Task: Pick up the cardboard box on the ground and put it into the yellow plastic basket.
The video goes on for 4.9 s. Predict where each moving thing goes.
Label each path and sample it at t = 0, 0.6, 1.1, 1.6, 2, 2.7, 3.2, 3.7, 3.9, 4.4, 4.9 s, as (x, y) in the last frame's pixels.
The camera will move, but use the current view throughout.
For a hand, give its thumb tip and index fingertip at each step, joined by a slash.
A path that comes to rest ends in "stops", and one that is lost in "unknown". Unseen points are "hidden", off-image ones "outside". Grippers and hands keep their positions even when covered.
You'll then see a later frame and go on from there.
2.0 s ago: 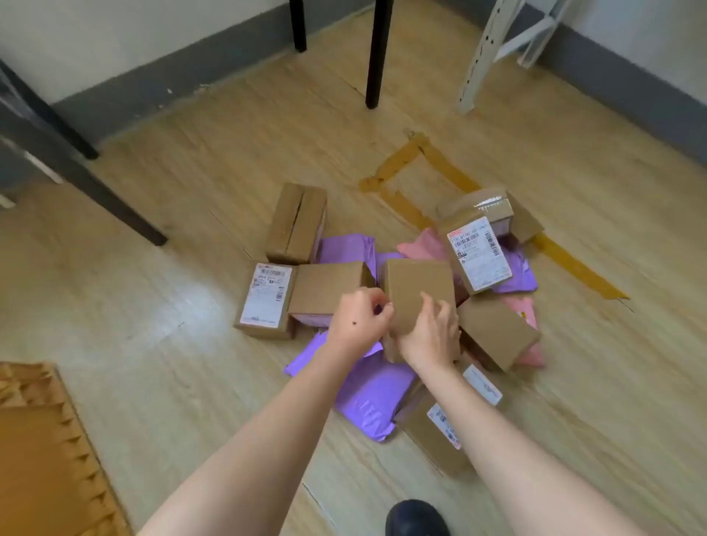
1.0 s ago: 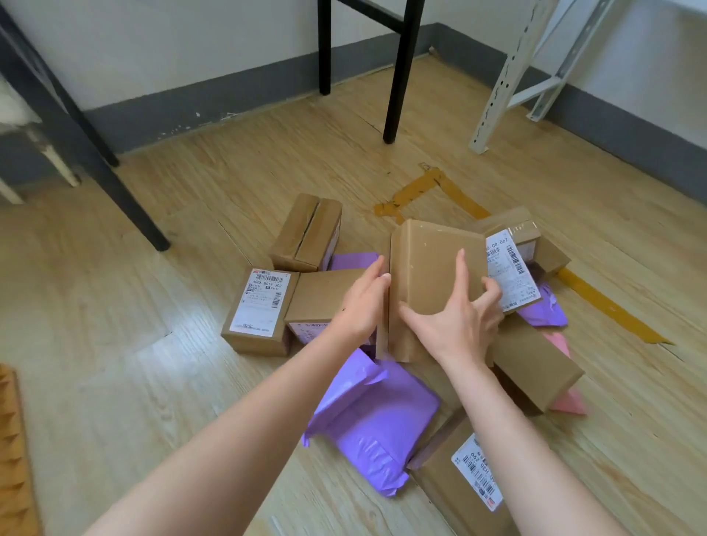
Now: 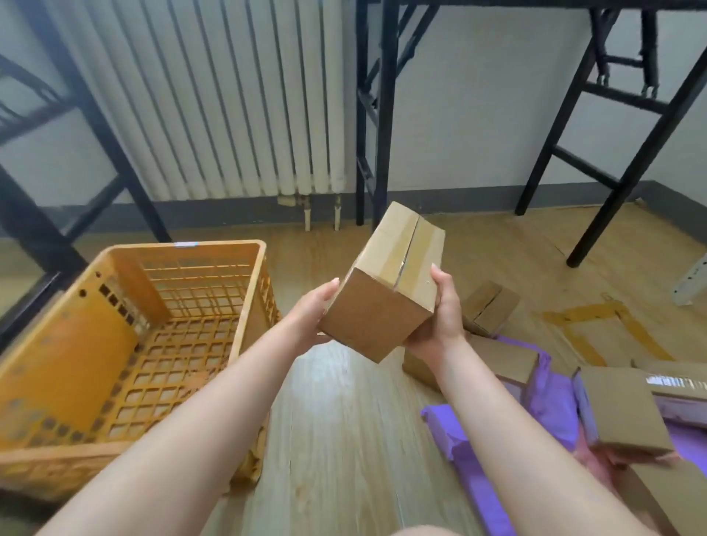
large cardboard box with yellow-marked label: (384, 282) (258, 281) (139, 305) (163, 376) (187, 398) (203, 408) (209, 404) stops
small cardboard box with blue-marked label: (503, 366) (503, 366) (503, 366) (503, 366) (503, 366) (503, 366) (503, 366) (503, 366) (503, 366) (488, 370) (485, 354)
left hand: (345, 277)/(349, 293) (212, 295)/(239, 293) (117, 329)/(129, 310) (144, 371)/(150, 382) (170, 408)/(167, 412) (186, 418)/(172, 418) (203, 343)/(200, 351) (359, 329)/(352, 334) (399, 338)/(392, 340) (453, 345)/(448, 345) (462, 351)/(460, 314)
right hand: (426, 264)/(391, 269) (313, 283)/(310, 278) (149, 298)/(201, 290) (166, 373)/(194, 368) (192, 413)/(223, 390) (210, 388)/(215, 390) (228, 339)/(220, 330) (374, 332)/(376, 319) (423, 346)/(423, 328) (494, 383)/(499, 337) (486, 367)/(497, 321)

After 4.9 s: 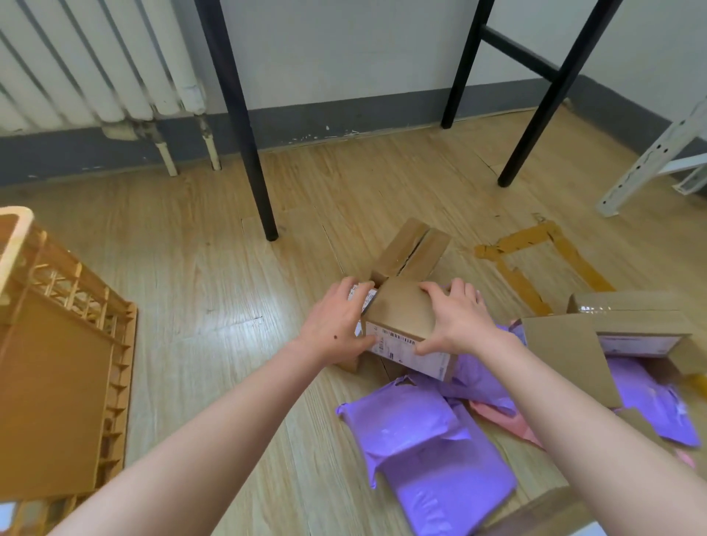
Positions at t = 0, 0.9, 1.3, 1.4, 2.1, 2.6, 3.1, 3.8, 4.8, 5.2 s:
small cardboard box with blue-marked label: (409, 327) (203, 256) (63, 268) (14, 268) outside outside outside outside stops
small cardboard box with white barcode label: (360, 309) (360, 309) (360, 309) (360, 309) (360, 309) (360, 309) (360, 309) (360, 309) (347, 320) (317, 299)
left hand: (377, 334)/(372, 281) (97, 280)/(98, 246) outside outside outside outside outside outside (318, 339)/(309, 343) (293, 304)/(280, 300)
right hand: (410, 351)/(421, 281) (153, 294)/(182, 271) outside/(61, 283) outside/(11, 290) outside outside outside outside (348, 327)/(383, 315) (335, 307)/(342, 293)

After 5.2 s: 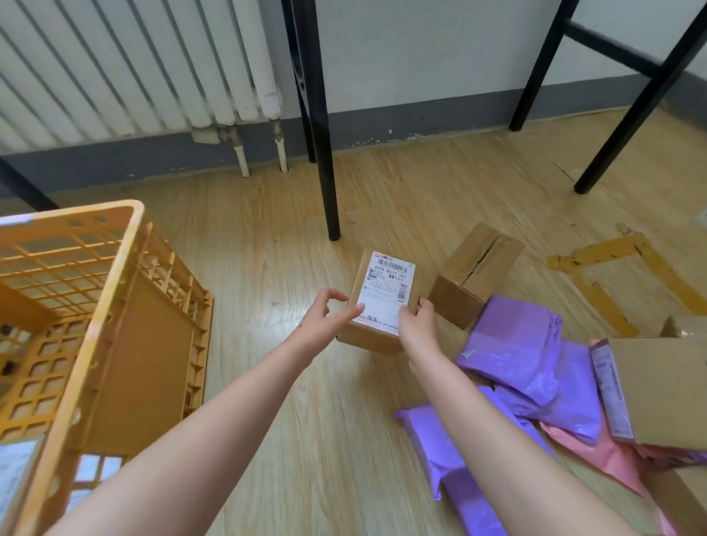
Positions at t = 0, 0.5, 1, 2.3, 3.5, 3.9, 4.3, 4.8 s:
small cardboard box with blue-marked label: (15, 475) (15, 475) (15, 475) (15, 475) outside outside outside outside
small cardboard box with white barcode label: (382, 300) (215, 219) outside outside outside outside outside outside
left hand: (366, 303)/(351, 298) (142, 264)/(128, 240) outside outside outside outside outside outside
right hand: (403, 309)/(409, 296) (237, 222)/(252, 199) outside outside outside outside/(7, 425) outside/(2, 429) outside

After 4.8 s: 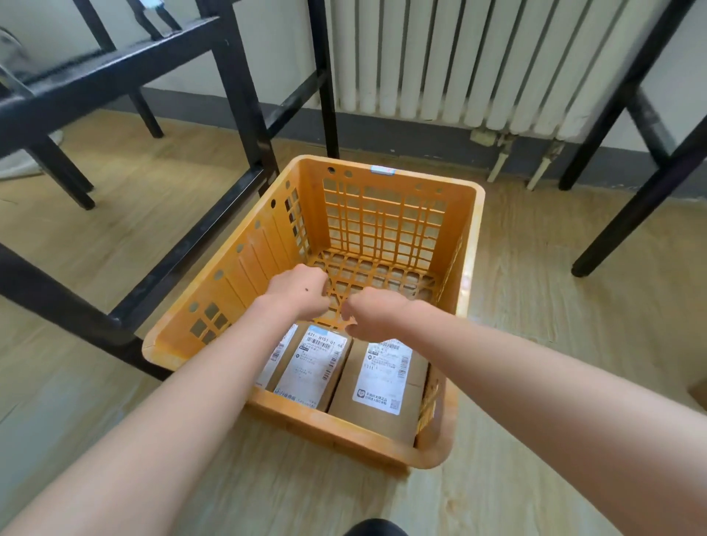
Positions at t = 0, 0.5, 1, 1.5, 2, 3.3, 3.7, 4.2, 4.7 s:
cardboard box with handwritten sticker: outside outside outside outside outside (590, 183) (475, 153) (400, 203) (370, 235)
left hand: (321, 296)/(321, 295) (506, 251)/(479, 254) outside outside (688, 371)/outside (595, 202)/(554, 220) (455, 174)/(434, 180) (375, 218)/(386, 227) (360, 259)/(328, 246)
right hand: (348, 324)/(350, 319) (522, 257)/(514, 266) outside outside outside (577, 286)/(615, 195) (519, 168)/(562, 120) (432, 210)/(435, 207) (390, 272)/(395, 255)

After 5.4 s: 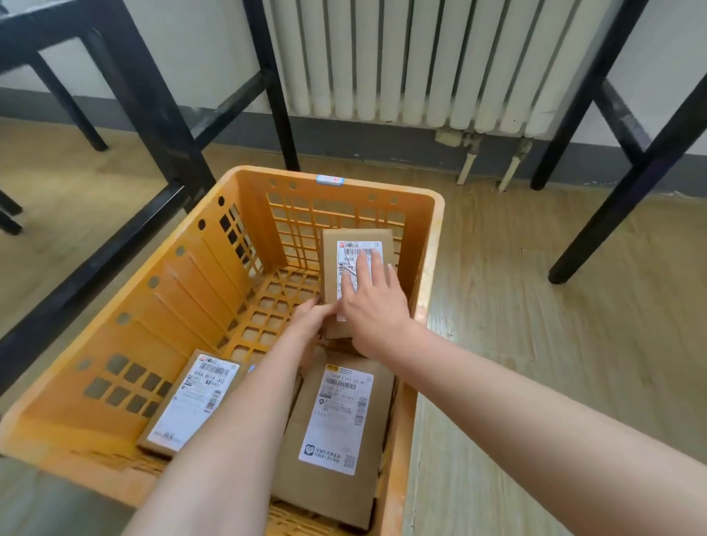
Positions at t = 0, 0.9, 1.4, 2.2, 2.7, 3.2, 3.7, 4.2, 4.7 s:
cardboard box with handwritten sticker: (358, 279) (373, 307) stops
left hand: (346, 302)/(332, 294) (346, 328)/(342, 334) (361, 245)/(360, 248) outside outside outside outside outside outside
right hand: (356, 317)/(347, 261) (357, 330)/(355, 271) (396, 239)/(397, 221) outside outside outside outside outside outside

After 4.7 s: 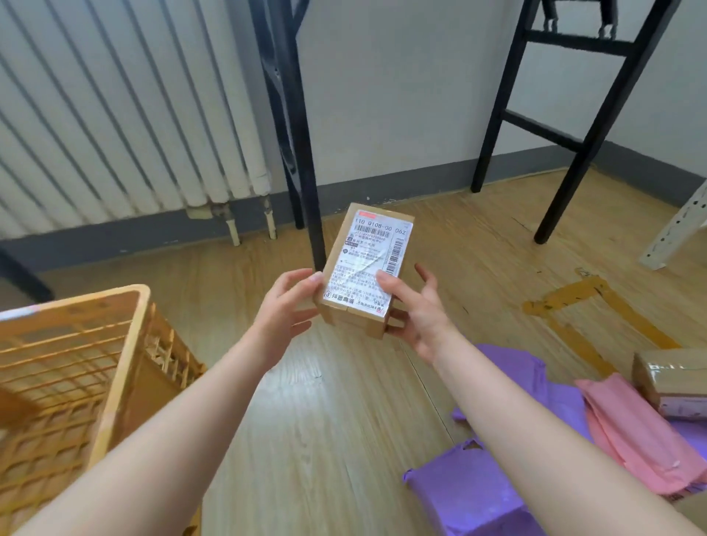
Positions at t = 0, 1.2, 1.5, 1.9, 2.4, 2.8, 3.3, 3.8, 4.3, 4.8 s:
small cardboard box with red-marked label: (366, 267) outside outside outside outside (21, 448) (26, 453) (26, 457) (14, 460) outside
left hand: (322, 276)/(319, 275) outside outside outside (3, 453)/(15, 458) (34, 441)/(49, 444) (37, 445)/(45, 449) (56, 467)/(43, 455) (51, 450)/outside (5, 382)/(16, 395)
right hand: (374, 280)/(409, 264) outside/(8, 356) outside outside (27, 463)/(52, 387) (16, 467)/(38, 387) (15, 470)/(41, 387) (12, 481)/(39, 390) (24, 465)/(42, 393) (9, 391)/(10, 376)

